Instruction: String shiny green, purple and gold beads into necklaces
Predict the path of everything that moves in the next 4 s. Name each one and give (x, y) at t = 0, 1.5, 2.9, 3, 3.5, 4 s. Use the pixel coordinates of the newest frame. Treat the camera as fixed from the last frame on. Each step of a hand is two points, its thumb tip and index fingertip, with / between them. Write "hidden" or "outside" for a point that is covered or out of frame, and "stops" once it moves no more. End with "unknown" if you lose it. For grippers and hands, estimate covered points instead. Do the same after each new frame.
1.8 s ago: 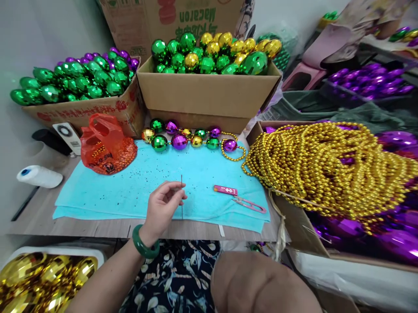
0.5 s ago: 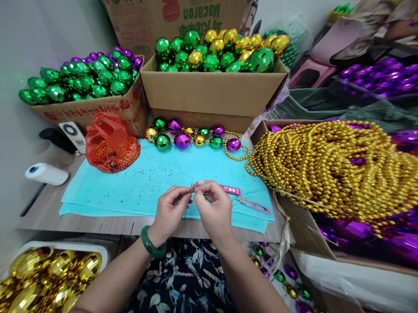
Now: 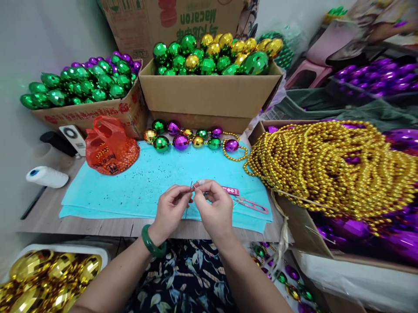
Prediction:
white thread: hidden hidden (248, 149) (257, 148) (377, 145) (207, 162)
left hand: (191, 193)/(194, 192) (192, 196)/(194, 195) (171, 173)/(181, 164) (169, 172)/(181, 162) (171, 162)/(177, 158) (182, 174)/(184, 173)

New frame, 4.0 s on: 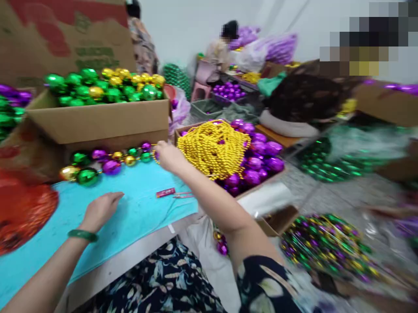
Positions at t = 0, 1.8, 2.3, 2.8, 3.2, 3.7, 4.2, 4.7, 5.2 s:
white thread: (140, 177) hidden hidden hidden hidden hidden (25, 131) stops
medium purple faceted bead: hidden hidden hidden hidden hidden outside outside (103, 195) (109, 189)
medium purple faceted bead: hidden hidden hidden hidden hidden hidden outside (46, 181) (99, 198)
medium green faceted bead: hidden hidden hidden hidden hidden hidden outside (98, 183) (101, 180)
medium green faceted bead: hidden hidden hidden hidden (11, 93) (7, 75) (24, 87) (112, 177) (113, 171)
left hand: (122, 197)/(126, 195) (25, 83)/(22, 75) (52, 101)/(49, 94) (11, 72)/(17, 81) (9, 74)/(19, 88) outside/(9, 76) outside/(12, 128) (107, 207)/(112, 190) (106, 194)/(108, 179)

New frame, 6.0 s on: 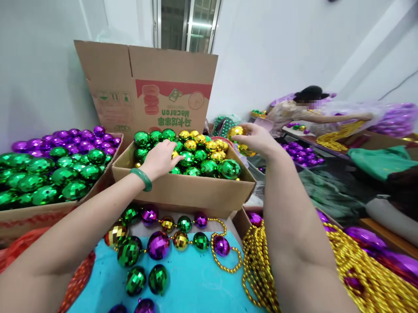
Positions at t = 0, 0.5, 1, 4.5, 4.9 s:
medium gold faceted bead: (236, 133) (172, 254) (170, 250) stops
large green faceted bead: (229, 170) (229, 170) (236, 157) (75, 299) (75, 299)
large green faceted bead: hidden hidden (217, 150) (101, 254) (101, 254)
left hand: (183, 153)/(177, 145) (210, 168)/(213, 152) (217, 166)/(217, 148) outside outside
right hand: (233, 137)/(237, 127) (177, 260)/(173, 239) (225, 161)/(240, 151) outside outside

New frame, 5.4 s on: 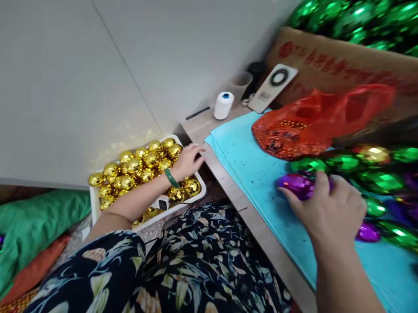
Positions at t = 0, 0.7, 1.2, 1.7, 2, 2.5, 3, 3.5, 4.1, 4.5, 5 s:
long metal needle: hidden hidden hidden hidden hidden hidden (411, 287) outside outside outside outside
large purple faceted bead: (322, 235) (318, 217) stops
large gold faceted bead: hidden (189, 141) (290, 158) (290, 162) stops
left hand: (208, 159)/(208, 152) (194, 150)/(196, 132) (283, 166)/(289, 145) unknown
right hand: (284, 184)/(318, 169) (194, 195)/(191, 187) outside outside (374, 252)/(358, 245) outside outside outside outside outside outside

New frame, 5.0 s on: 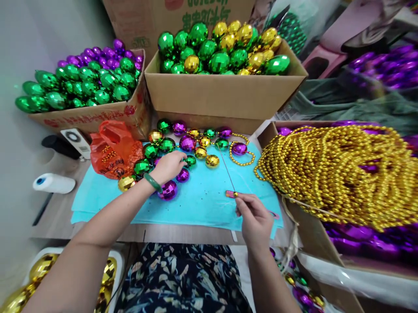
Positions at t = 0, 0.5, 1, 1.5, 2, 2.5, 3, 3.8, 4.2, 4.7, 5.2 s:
long metal needle: (229, 175) (228, 179) (212, 186) (206, 195) (203, 202) (200, 201) (201, 202) (196, 201) (195, 202) (187, 184) (182, 183)
medium purple faceted bead: (183, 175) (189, 179) (175, 167) (168, 170) (178, 189) (175, 190) (176, 196) (169, 194) (173, 198) (200, 195) (196, 194)
tiny gold spacer bead: (235, 195) (235, 196) (230, 205) (222, 209) (214, 208) (211, 207) (210, 206) (205, 207) (202, 206) (210, 203) (207, 203)
left hand: (185, 161)/(186, 158) (193, 185)/(190, 175) (167, 163)/(177, 161) (158, 166)/(170, 163) (171, 189)/(180, 176) (171, 198)/(179, 175) (171, 208)/(178, 179) (163, 204)/(173, 177) (171, 212)/(177, 182) (117, 156)/(120, 156) (125, 149)/(125, 149)
right hand: (237, 198)/(235, 197) (238, 199)/(235, 198) (235, 210)/(231, 210) (227, 212)/(223, 213) (219, 209)/(215, 211) (215, 208)/(213, 210) (212, 207)/(211, 208) (207, 208)/(206, 210) (204, 207)/(203, 209) (209, 204)/(209, 205) (208, 204)/(208, 207)

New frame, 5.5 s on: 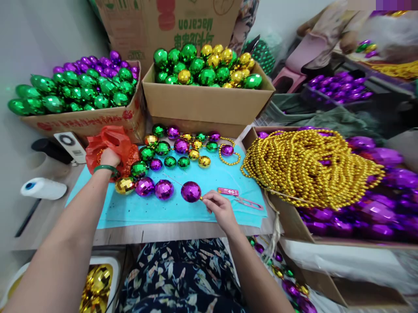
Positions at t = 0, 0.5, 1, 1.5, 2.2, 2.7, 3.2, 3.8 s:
long metal needle: (179, 183) (179, 181) (172, 181) (172, 183) (177, 183) (184, 185) (192, 181) (206, 175)
medium purple faceted bead: (191, 191) (188, 190) (180, 191) (180, 192) (187, 194) (196, 192) (213, 193) (213, 193)
tiny gold spacer bead: hidden hidden (155, 171) (155, 171) (161, 172) (186, 187) hidden hidden
left hand: (120, 153)/(119, 152) (119, 153)/(120, 150) (152, 170)/(153, 167) (154, 169)/(154, 169) (159, 171)/(159, 168) (182, 181)/(181, 182) (189, 169)/(188, 171) (194, 166)/(189, 161)
right hand: (203, 198)/(203, 201) (202, 199)/(201, 201) (198, 200)/(197, 202) (198, 201)/(198, 203) (203, 202)/(202, 204) (204, 197)/(203, 195) (196, 186)/(194, 185) (211, 185)/(208, 185)

